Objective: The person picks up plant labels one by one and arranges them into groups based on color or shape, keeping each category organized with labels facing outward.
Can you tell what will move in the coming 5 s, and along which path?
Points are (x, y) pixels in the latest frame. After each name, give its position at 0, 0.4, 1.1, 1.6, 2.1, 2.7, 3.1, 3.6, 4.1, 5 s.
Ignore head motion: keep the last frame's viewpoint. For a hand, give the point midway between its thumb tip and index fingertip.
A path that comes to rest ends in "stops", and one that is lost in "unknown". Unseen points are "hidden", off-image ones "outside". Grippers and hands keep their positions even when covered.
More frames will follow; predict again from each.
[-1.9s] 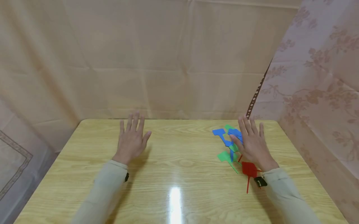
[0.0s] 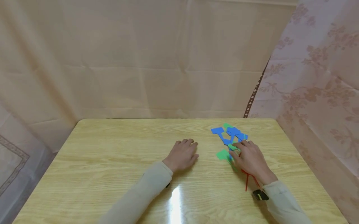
green plant label: (223, 156) (224, 156) (202, 149) (201, 149) (189, 149) (144, 137) (137, 133) (135, 131) (135, 128) (138, 124)
left hand: (198, 150) (218, 161) (202, 158) (198, 151) (188, 149) (144, 135) (136, 132) (135, 130) (134, 127) (137, 124)
right hand: (231, 149) (238, 153) (238, 156) (232, 155) (224, 157) (223, 160) (224, 161) stops

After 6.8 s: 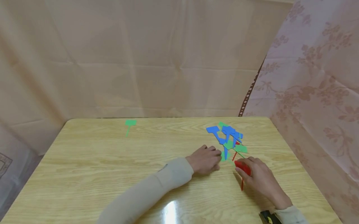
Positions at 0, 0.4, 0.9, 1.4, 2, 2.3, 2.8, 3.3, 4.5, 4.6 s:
green plant label: (224, 156) (220, 156) (214, 153) (212, 155) (192, 142) (161, 130) (145, 123) stops
left hand: (219, 164) (218, 160) (212, 155) (209, 156) (193, 141) (163, 128) (145, 121) (143, 120) (145, 124) (145, 125)
right hand: (237, 165) (237, 164) (236, 164) (236, 164) (234, 164) (233, 165) (232, 164) (231, 164) (228, 155) (229, 153)

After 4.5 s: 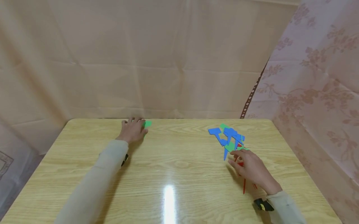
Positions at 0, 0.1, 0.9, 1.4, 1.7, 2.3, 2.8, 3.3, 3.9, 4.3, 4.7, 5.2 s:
green plant label: (230, 147) (230, 147) (231, 146) (232, 146) (231, 146) (230, 148) (230, 148) (231, 149) (228, 151) (216, 146) (189, 136) (171, 129)
right hand: (229, 158) (230, 155) (232, 151) (232, 148) (232, 150) (232, 153) (230, 149) (231, 151) (230, 150) (218, 144) (193, 134) (174, 127)

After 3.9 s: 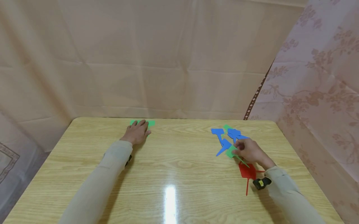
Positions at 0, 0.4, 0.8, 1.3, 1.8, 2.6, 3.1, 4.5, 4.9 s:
green plant label: (232, 152) (219, 146) (193, 136) (174, 129) (165, 127) (162, 125) stops
right hand: (233, 151) (221, 145) (196, 134) (178, 127) (170, 128) (168, 124) (168, 124) (163, 123) (163, 123)

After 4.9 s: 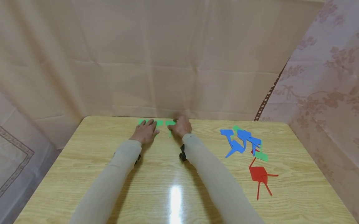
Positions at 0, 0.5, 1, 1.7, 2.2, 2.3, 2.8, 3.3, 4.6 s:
left hand: (158, 126) (158, 126) (158, 126) (153, 125) (153, 128) (153, 128) (159, 128) (173, 128) (172, 129)
right hand: (171, 123) (177, 122) (182, 127) (186, 130) (190, 132) (191, 132) (193, 133) (198, 137) (215, 139)

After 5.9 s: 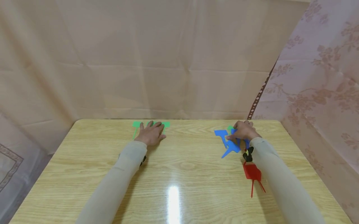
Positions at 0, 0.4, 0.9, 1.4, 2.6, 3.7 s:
green plant label: (231, 129) (228, 132) (226, 132) (227, 133) (219, 121) (180, 126)
right hand: (231, 133) (231, 134) (227, 132) (227, 135) (218, 118) (181, 124)

